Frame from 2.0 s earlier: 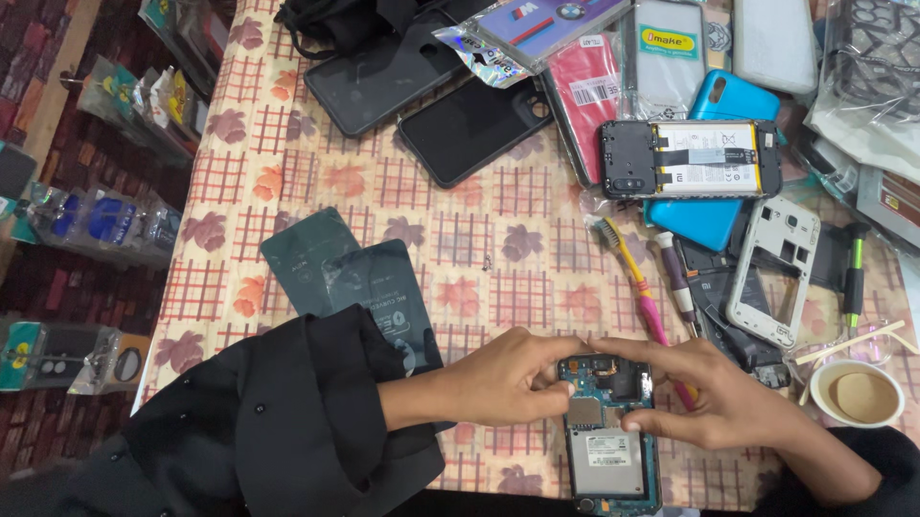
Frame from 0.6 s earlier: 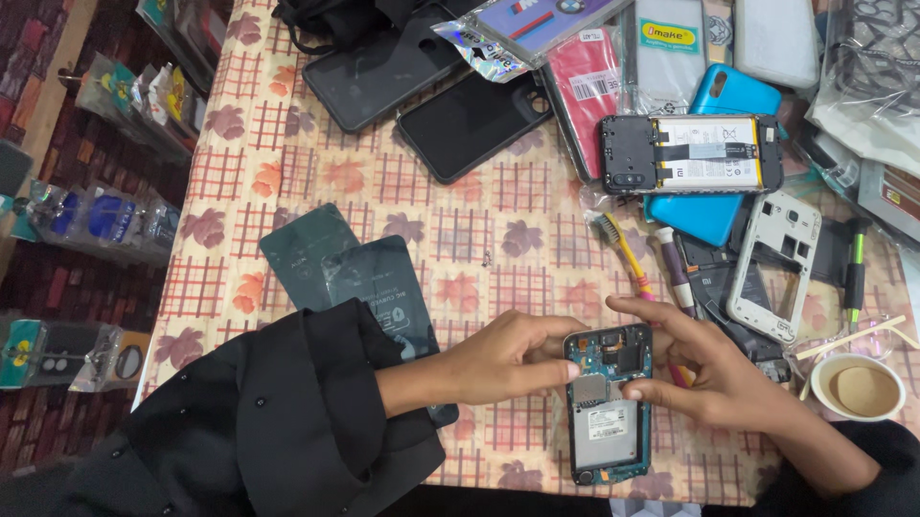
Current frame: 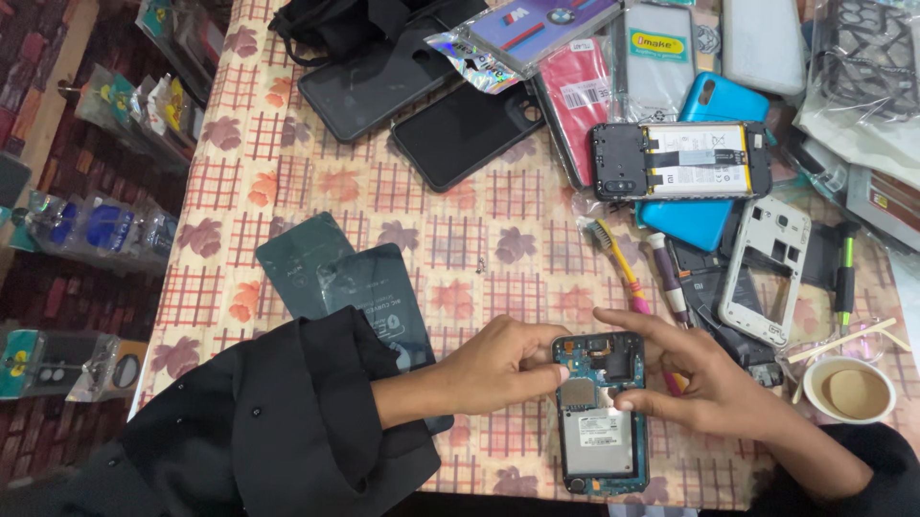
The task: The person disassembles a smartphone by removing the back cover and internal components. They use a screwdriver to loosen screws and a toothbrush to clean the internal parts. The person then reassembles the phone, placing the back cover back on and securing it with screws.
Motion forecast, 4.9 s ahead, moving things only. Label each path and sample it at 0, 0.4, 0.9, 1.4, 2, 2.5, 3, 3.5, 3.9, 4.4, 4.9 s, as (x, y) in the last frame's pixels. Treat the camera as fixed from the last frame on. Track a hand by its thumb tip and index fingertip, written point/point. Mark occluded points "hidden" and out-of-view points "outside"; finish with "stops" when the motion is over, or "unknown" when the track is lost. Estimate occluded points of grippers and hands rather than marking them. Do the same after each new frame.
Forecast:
opened smartphone with blue circuit board: (601, 414) (602, 417) (596, 417) (577, 327) (583, 327) (589, 329) (597, 329) (575, 314) stops
left hand: (561, 376)/(576, 368) (563, 379)/(573, 379) (558, 372)/(562, 376) (540, 291)/(552, 291) (546, 291)/(558, 291) (565, 325)/(568, 282) (588, 397)/(570, 288) (572, 397)/(540, 262) (571, 398)/(548, 265) (568, 396)/(546, 264) (565, 390)/(543, 266)
right hand: (621, 405)/(603, 310) (621, 412)/(599, 317) (611, 412)/(582, 324) (610, 393)/(596, 295) (602, 400)/(594, 300) (604, 403)/(608, 288) (607, 402)/(646, 260) (616, 390)/(616, 268) (614, 409)/(622, 270) (614, 403)/(623, 277) (608, 401)/(626, 278)

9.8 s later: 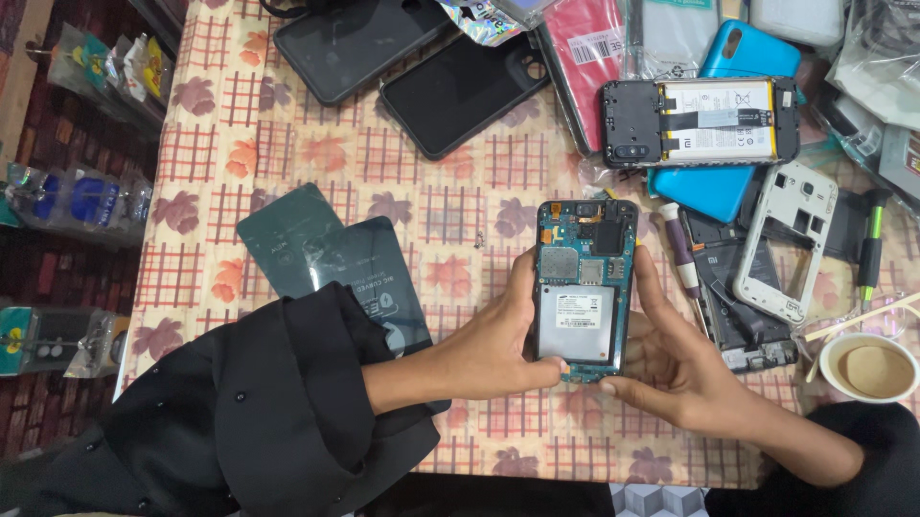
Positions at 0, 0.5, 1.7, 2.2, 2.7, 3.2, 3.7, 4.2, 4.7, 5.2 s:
left hand: (559, 365)/(552, 241) (556, 368)/(554, 244) (566, 365)/(548, 253) (572, 366)/(555, 248) (566, 365)/(553, 293) (570, 368)/(564, 281) (572, 370)/(571, 278) (569, 371)/(561, 280) (569, 373)/(553, 294) (571, 374)/(555, 306)
right hand: (610, 384)/(642, 250) (612, 384)/(643, 252) (605, 379)/(649, 259) (590, 379)/(649, 241) (598, 381)/(660, 252) (603, 382)/(655, 251) (603, 387)/(652, 248) (601, 385)/(650, 251) (594, 386)/(655, 257) (596, 386)/(663, 259)

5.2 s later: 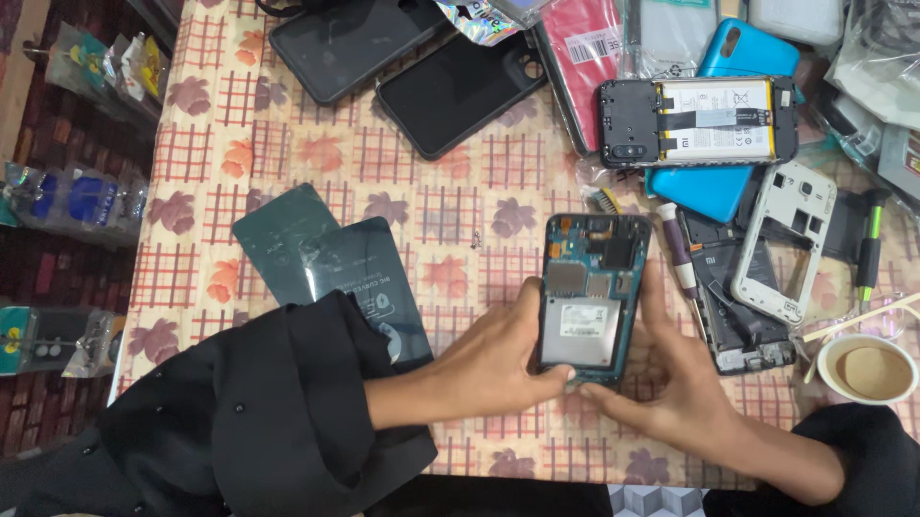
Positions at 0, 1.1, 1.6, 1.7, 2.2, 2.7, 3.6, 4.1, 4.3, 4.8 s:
opened smartphone with blue circuit board: (589, 296) (584, 291) (585, 295) (589, 297) (594, 286) (592, 288) (589, 293) (592, 285) (584, 296) (594, 328)
left hand: (568, 375)/(551, 307) (566, 370)/(557, 287) (567, 378)/(553, 299) (561, 381)/(544, 311) (567, 369)/(572, 277) (567, 368)/(567, 284) (566, 375)/(549, 304) (576, 346)/(579, 286) (576, 333)/(579, 306) (569, 344)/(568, 323)
right hand: (593, 387)/(660, 258) (600, 386)/(643, 245) (595, 390)/(656, 255) (594, 389)/(657, 259) (600, 382)/(660, 243) (599, 385)/(660, 245) (594, 386)/(658, 255) (600, 382)/(653, 238) (605, 390)/(638, 237) (641, 326)/(644, 286)

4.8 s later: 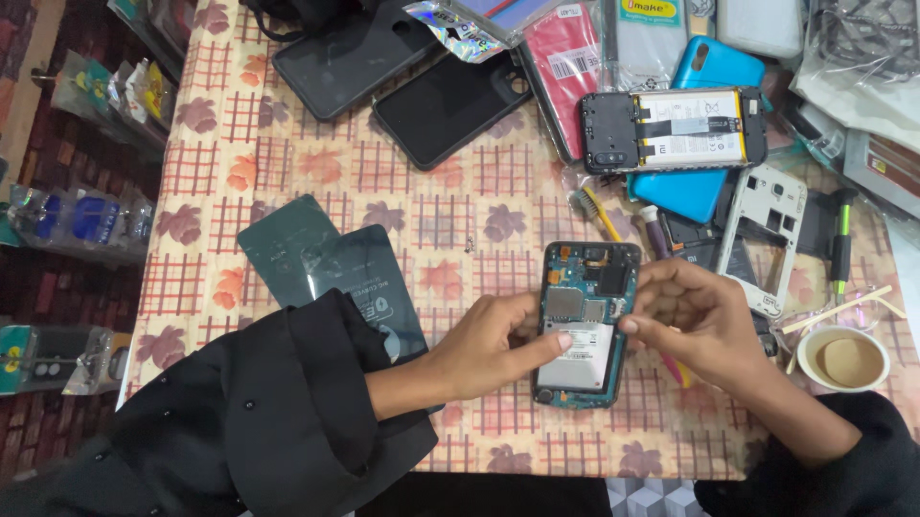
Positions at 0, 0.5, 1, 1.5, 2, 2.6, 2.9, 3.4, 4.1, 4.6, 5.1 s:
opened smartphone with blue circuit board: (585, 325) (561, 351) (563, 386) stops
green and black screwdriver: (841, 248) (841, 248) (841, 248) (841, 248) (841, 248) (841, 248) (841, 248) (841, 248) (841, 248) (850, 218) (890, 218)
paper cup: (844, 358) (844, 358) (844, 358) (844, 358) (844, 358) (844, 358) (844, 358) (844, 358) outside hidden hidden
left hand: (562, 340)/(561, 322) (555, 331)/(557, 307) (561, 365)/(554, 297) (559, 356)/(547, 284) (558, 348)/(532, 315) (556, 345)/(529, 312) (551, 340)/(523, 309) (550, 340)/(528, 310) (549, 338)/(526, 310) (533, 313)/(533, 279) (464, 244)/(466, 237)
right hand: (630, 324)/(632, 286) (656, 276)/(654, 252) (628, 295)/(636, 253) (633, 286)/(628, 248) (636, 287)/(629, 249) (691, 251)/(685, 234) (886, 217)/(885, 205) (861, 429)/(846, 334) (896, 343)/outside (823, 249)/(891, 209) (866, 230)/(904, 209)

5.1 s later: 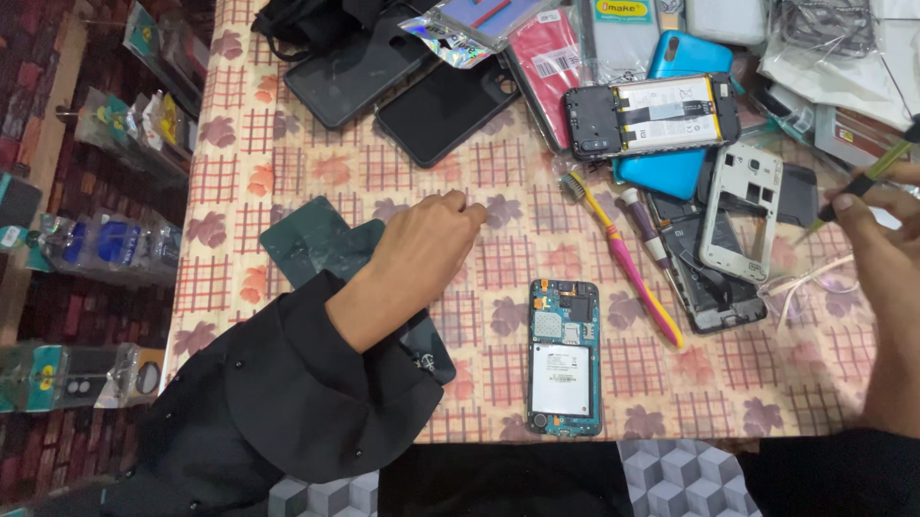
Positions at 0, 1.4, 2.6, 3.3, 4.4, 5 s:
opened smartphone with blue circuit board: (565, 358) (565, 358) (574, 369) (567, 365) (563, 372) (557, 337)
white phone midframe: (742, 213) (844, 243) (575, 362) (569, 358) (564, 363) (557, 329)
green and black screwdriver: (858, 185) (803, 330) (570, 451) (578, 465) (601, 301) (611, 237)
left hand: (461, 235)/(463, 228) (491, 250)/(496, 238) (550, 350)/(564, 277) (545, 344)/(554, 279) (538, 368)/(535, 288) (552, 289)/(544, 273)
right hand: (841, 201)/(873, 178) (757, 331)/(788, 284) (592, 457)/(560, 418) (576, 454)/(556, 418) (577, 335)/(592, 280) (572, 272)/(567, 261)

